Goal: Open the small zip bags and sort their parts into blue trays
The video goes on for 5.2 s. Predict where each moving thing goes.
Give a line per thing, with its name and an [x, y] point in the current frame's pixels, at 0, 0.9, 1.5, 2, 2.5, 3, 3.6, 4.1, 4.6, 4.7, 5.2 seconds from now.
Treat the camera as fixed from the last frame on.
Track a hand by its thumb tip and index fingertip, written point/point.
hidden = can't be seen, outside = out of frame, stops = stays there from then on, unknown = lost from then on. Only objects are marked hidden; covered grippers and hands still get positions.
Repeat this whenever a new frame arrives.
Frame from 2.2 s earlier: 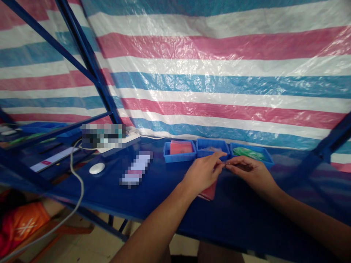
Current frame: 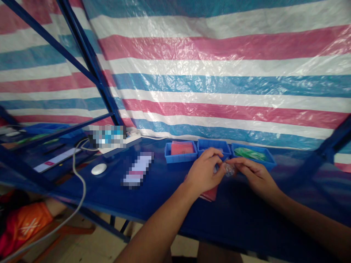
small clear zip bag: [229, 169] [230, 166] [228, 167] [223, 167] [227, 167] [224, 165] [220, 168] [217, 170] stops
small translucent plastic part: hidden hidden hidden hidden hidden [231, 165] [227, 166] [242, 148] [219, 150] [217, 151] hidden
left hand: [226, 166]/[224, 168] [231, 175]/[237, 167] [231, 171]/[233, 168] [228, 166]/[227, 166] [230, 170]/[235, 162] [226, 165]/[230, 162] [226, 169]/[227, 149] [223, 170]/[221, 164] [215, 167]/[219, 164] [213, 166]/[219, 163] [209, 165]/[215, 159]
right hand: [235, 164]/[228, 163] [236, 160]/[241, 177] [234, 162]/[227, 162] [231, 167]/[230, 167] [235, 162]/[233, 169] [237, 160]/[234, 171] [232, 171]/[226, 168] [250, 152]/[243, 148] [225, 162]/[219, 151] [226, 165]/[219, 154] [226, 172]/[218, 162]

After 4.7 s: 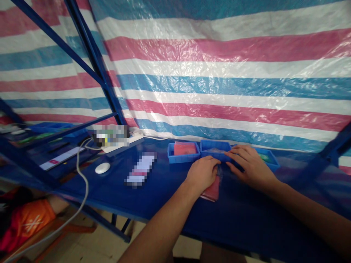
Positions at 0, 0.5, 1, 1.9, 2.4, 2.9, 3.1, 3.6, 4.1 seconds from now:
left hand: [216, 167]/[222, 164] [213, 165]/[219, 160] [213, 166]/[216, 160] [235, 165]/[240, 162] [228, 165]/[231, 155] [229, 167]/[233, 156] [227, 167]/[233, 156] [226, 169]/[230, 160] [227, 168]/[230, 167]
right hand: [229, 166]/[222, 154] [230, 173]/[221, 163] [229, 174]/[222, 165] [228, 174]/[226, 169] [231, 168]/[231, 162] [231, 169]/[231, 162] [231, 169]/[230, 163] [233, 168]/[232, 160] [232, 169]/[231, 163]

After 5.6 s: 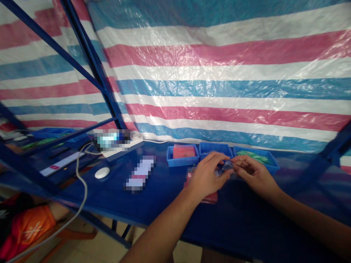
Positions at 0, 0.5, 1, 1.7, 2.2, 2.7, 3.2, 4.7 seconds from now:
small clear zip bag: [226, 167] [228, 167] [224, 166] [218, 175] [217, 175] hidden hidden hidden
small translucent plastic part: hidden hidden [230, 164] [227, 149] [219, 152] hidden hidden hidden
left hand: [233, 173]/[232, 161] [230, 169]/[232, 167] [228, 168]/[230, 159] [226, 182]/[220, 173] [218, 172]/[223, 172] [225, 164]/[230, 162] [227, 171]/[229, 159] [227, 173]/[232, 158]
right hand: [233, 167]/[232, 163] [234, 165]/[229, 167] [233, 167]/[232, 170] [237, 158]/[230, 155] [225, 167]/[218, 153] [229, 170]/[227, 160] [232, 168]/[233, 163] [230, 171]/[229, 168]

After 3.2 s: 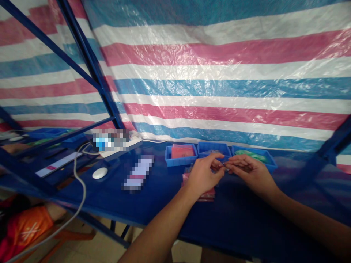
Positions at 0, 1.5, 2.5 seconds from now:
right hand: [229, 168]/[230, 162] [228, 170]/[227, 167] [229, 169]/[226, 169]

